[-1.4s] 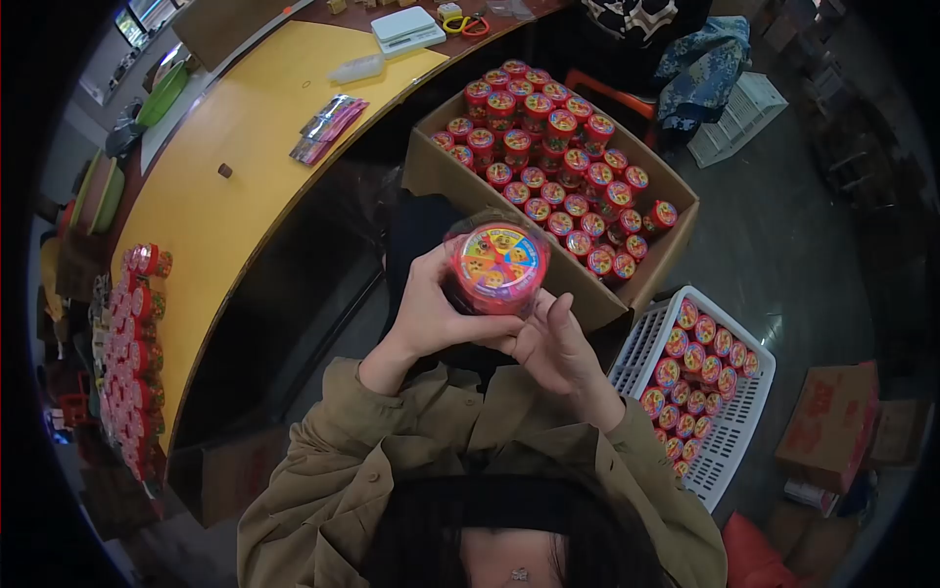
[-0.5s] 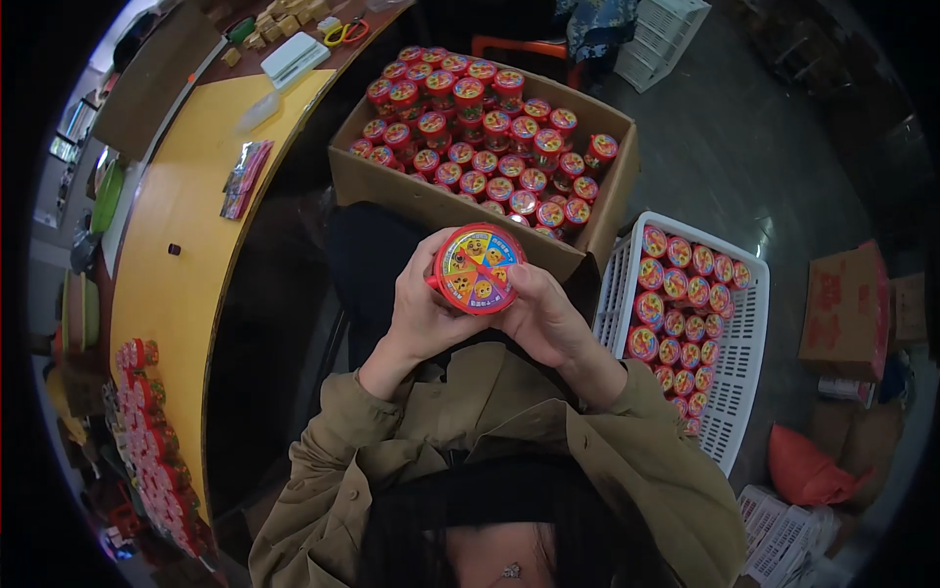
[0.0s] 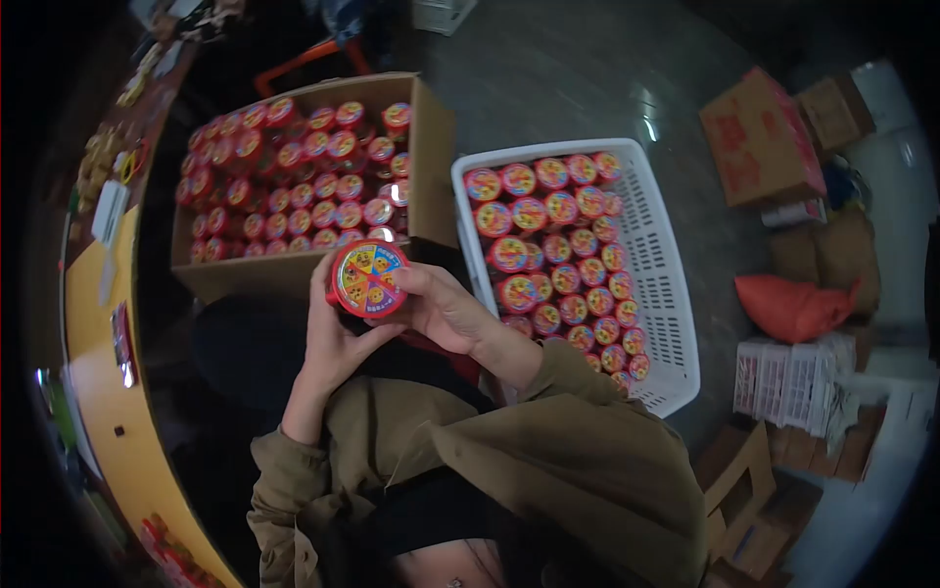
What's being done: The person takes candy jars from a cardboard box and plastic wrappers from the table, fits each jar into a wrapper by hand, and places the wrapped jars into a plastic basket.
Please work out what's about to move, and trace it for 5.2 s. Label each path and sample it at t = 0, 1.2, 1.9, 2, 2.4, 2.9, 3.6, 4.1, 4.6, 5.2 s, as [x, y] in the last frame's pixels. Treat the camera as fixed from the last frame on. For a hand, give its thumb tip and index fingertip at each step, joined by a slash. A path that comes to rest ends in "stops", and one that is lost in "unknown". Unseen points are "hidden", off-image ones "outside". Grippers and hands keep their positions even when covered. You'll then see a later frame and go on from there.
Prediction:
red-lidded candy jar: [370, 279] [613, 193] hidden hidden hidden hidden hidden [610, 201] stops
red-lidded candy jar: [342, 148] [342, 148] [342, 148] [342, 148] [342, 148] [275, 138] [222, 242] [230, 365] [231, 364] [227, 387]
printed plastic wrapper: hidden hidden hidden hidden [118, 343] [111, 344] [96, 383] [145, 425] [139, 444] [150, 416]
left hand: [402, 329]/[343, 252] [304, 316]/[276, 272] [124, 329]/[112, 352] [116, 326]/[117, 349] [114, 348]/[115, 356] [107, 347]/[107, 349] [91, 386]/[94, 384] [137, 443]/[143, 428] [164, 483]/[148, 454] [168, 476]/[138, 360]
right hand: [402, 268]/[371, 273] [630, 198]/[626, 194] [153, 357]/[146, 363] [140, 360]/[136, 370] [95, 279]/[94, 296] [247, 163]/[267, 131] [176, 264]/[181, 254] [200, 434]/[163, 391] [207, 455]/[156, 380] [177, 438]/[164, 382]

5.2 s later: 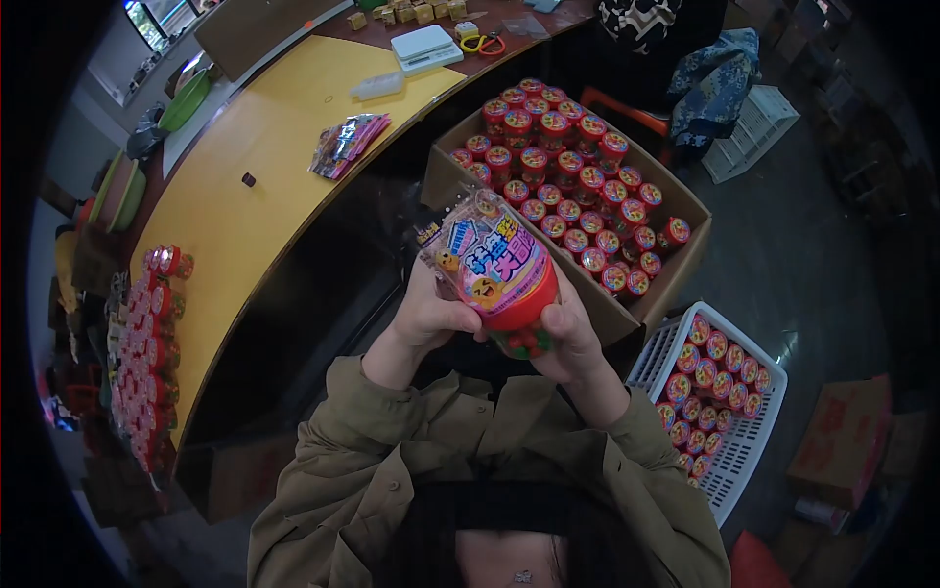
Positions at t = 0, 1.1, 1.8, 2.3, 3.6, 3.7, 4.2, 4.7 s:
red-lidded candy jar: [517, 301] [510, 272] [567, 329] [703, 415] hidden hidden hidden hidden
red-lidded candy jar: hidden hidden hidden hidden [521, 150] [521, 150] [492, 153] [518, 177]
printed plastic wrapper: [482, 253] [507, 290] hidden hidden hidden hidden hidden hidden
printed plastic wrapper: hidden hidden hidden hidden [327, 146] [317, 157] [318, 164] [298, 143]
left hand: [476, 321]/[488, 199] [533, 329]/[528, 255] [567, 369]/[564, 293] [372, 177]/[342, 146] [324, 131]/[318, 149] [301, 133]/[302, 143] [316, 159]/[312, 140] [290, 152]/[287, 157]
right hand: [551, 314]/[506, 246] [602, 293]/[535, 258] [610, 327]/[581, 314] [708, 423]/[704, 420] [574, 212]/[582, 206] [529, 196]/[540, 191] [497, 180]/[496, 143] [514, 190]/[535, 166]

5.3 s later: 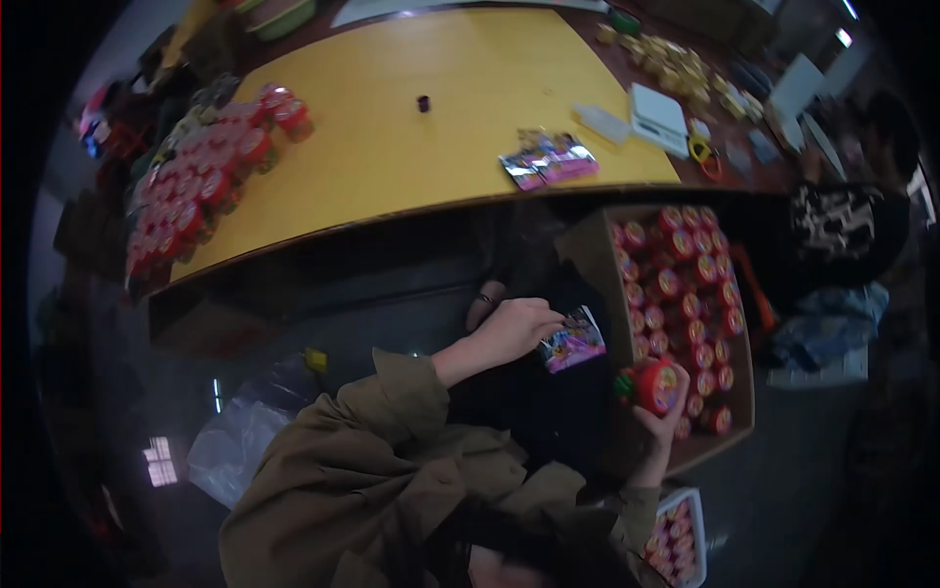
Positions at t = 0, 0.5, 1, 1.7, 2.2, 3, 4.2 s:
red-lidded candy jar: [649, 387] [629, 456] [615, 466] [633, 457] [637, 482] [649, 475] [640, 489]
printed plastic wrapper: [571, 338] [616, 400] [605, 426] [627, 411] [637, 445] [654, 465] hidden
left hand: [558, 331]/[558, 325] [586, 389]/[607, 350] [580, 404]/[610, 363] [612, 454]/[616, 317] [605, 499]/[671, 425] [627, 515]/[678, 428] [608, 509]/[659, 467]
right hand: [637, 410]/[669, 363] [625, 495]/[623, 409] [603, 503]/[615, 416] [594, 483]/[648, 416] [606, 512]/[653, 438] [679, 522]/[656, 451] [670, 513]/[659, 481]

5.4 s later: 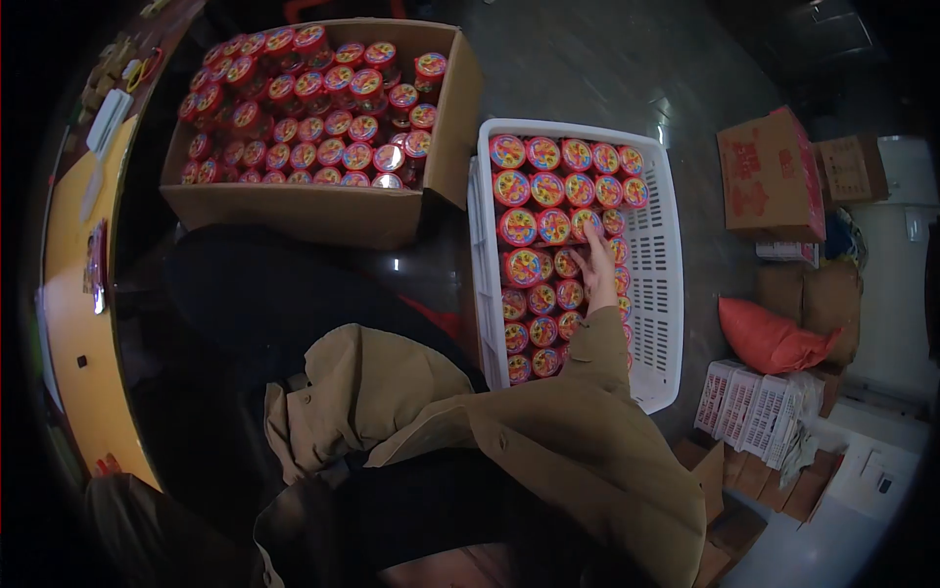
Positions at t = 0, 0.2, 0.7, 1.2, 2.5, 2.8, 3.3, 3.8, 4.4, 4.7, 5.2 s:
red-lidded candy jar: hidden hidden [384, 96] [380, 86] [252, 305] [233, 330] [226, 339] [227, 336] [234, 332] [236, 320] [233, 340]
printed plastic wrapper: hidden hidden [94, 272] [68, 255] [148, 317] [158, 324] [173, 344] [161, 325] [176, 318] [173, 321] [207, 316]
right hand: [586, 225]/[589, 230] [608, 204]/[636, 211] [363, 108]/[399, 73] [363, 86]/[390, 69] [280, 374]/[216, 244] [270, 387]/[198, 256] [259, 371]/[178, 300] [251, 401]/[203, 275] [252, 382]/[203, 282] [248, 377]/[212, 263] [245, 391]/[221, 237]

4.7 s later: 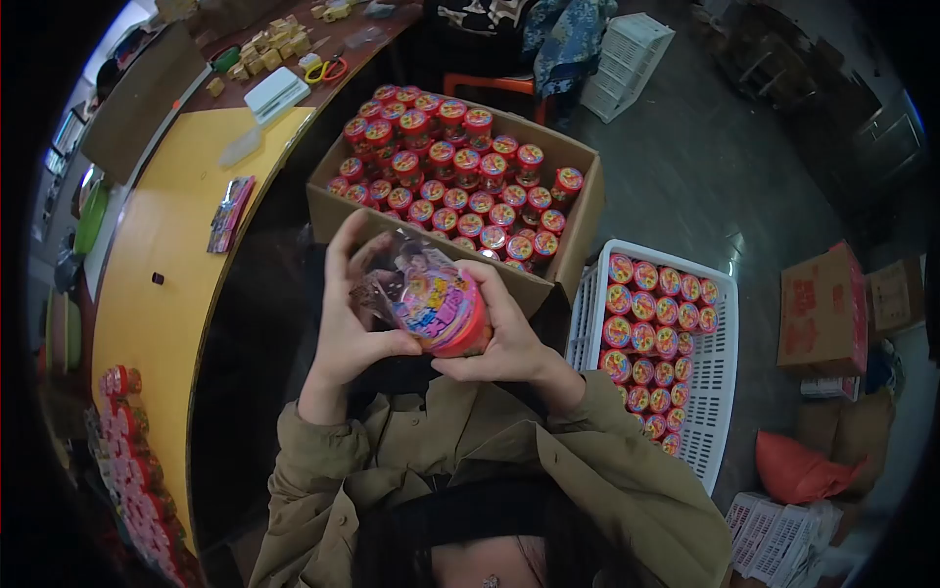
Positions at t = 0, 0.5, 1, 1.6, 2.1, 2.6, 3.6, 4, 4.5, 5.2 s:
red-lidded candy jar: [452, 318] [440, 332] [433, 307] [477, 313] [601, 318] [687, 345] hidden hidden hidden hidden
red-lidded candy jar: [407, 166] [407, 166] [407, 166] [407, 166] [407, 166] [407, 166] [407, 166] [407, 166] [405, 166] [399, 245]
printed plastic wrapper: [416, 293] [425, 305] [431, 300] [452, 330] hidden hidden hidden hidden hidden hidden
printed plastic wrapper: hidden hidden hidden hidden hidden hidden [223, 205] [224, 209] [202, 213] [345, 218]
left hand: [425, 347]/[364, 215] [424, 362]/[438, 253] [460, 353]/[434, 265] [483, 347]/[467, 286] [516, 370]/[506, 285] [302, 250]/[282, 217] [230, 202]/[217, 209] [213, 202]/[214, 201] [196, 218]/[193, 219] [325, 222]/[353, 233]
right hand: [440, 364]/[447, 270] [431, 373]/[456, 255] [483, 343]/[480, 244] [507, 311]/[480, 289] [610, 326]/[596, 306] [689, 348]/[686, 347] [576, 189]/[580, 181] [430, 202]/[439, 193] [393, 176]/[417, 157] [429, 275]/[381, 203]

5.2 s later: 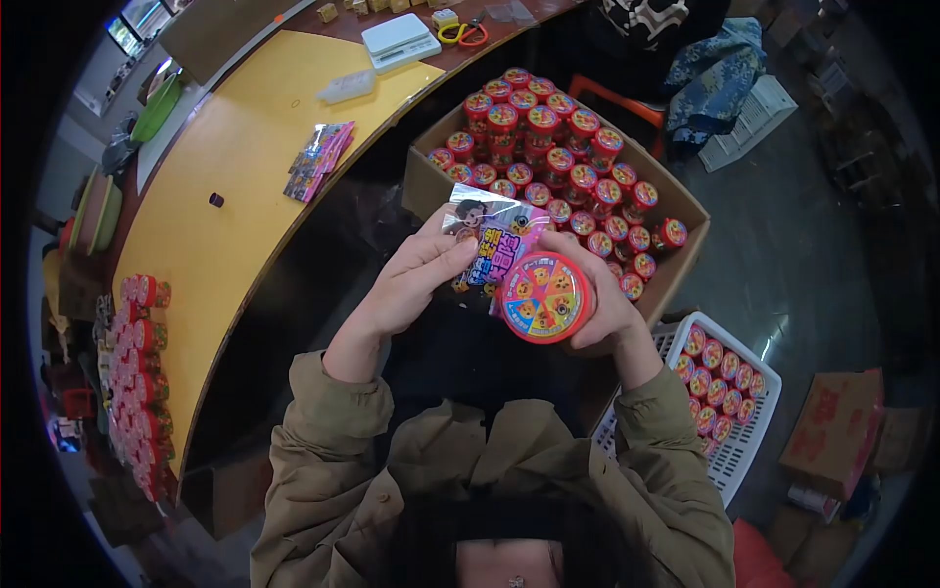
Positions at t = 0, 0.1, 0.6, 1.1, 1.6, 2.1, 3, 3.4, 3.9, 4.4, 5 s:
red-lidded candy jar: [546, 298] [563, 357] [602, 458] [612, 514] [599, 467] [583, 454] [582, 430] [662, 434] [750, 453] [748, 443] hidden
printed plastic wrapper: [492, 244] [497, 285] [524, 357] [524, 380] [546, 366] [553, 374] hidden hidden hidden hidden hidden
left hand: [469, 243]/[494, 261] [465, 270]/[501, 281] [514, 415]/[536, 342] [535, 466]/[576, 320] [558, 434]/[565, 317] [572, 450]/[585, 350] [558, 397]/[551, 344] [595, 429]/[604, 343] [330, 192]/[301, 163] [343, 155]/[353, 131] [319, 151]/[305, 154]
right hand: [575, 350]/[530, 233] [579, 382]/[535, 273] [546, 421]/[572, 322] [583, 450]/[538, 359] [582, 435]/[589, 336] [638, 380]/[557, 338] [585, 394]/[549, 363] [636, 412]/[607, 382] [741, 445]/[734, 445] [738, 436]/[734, 436] [714, 332]/[727, 333]

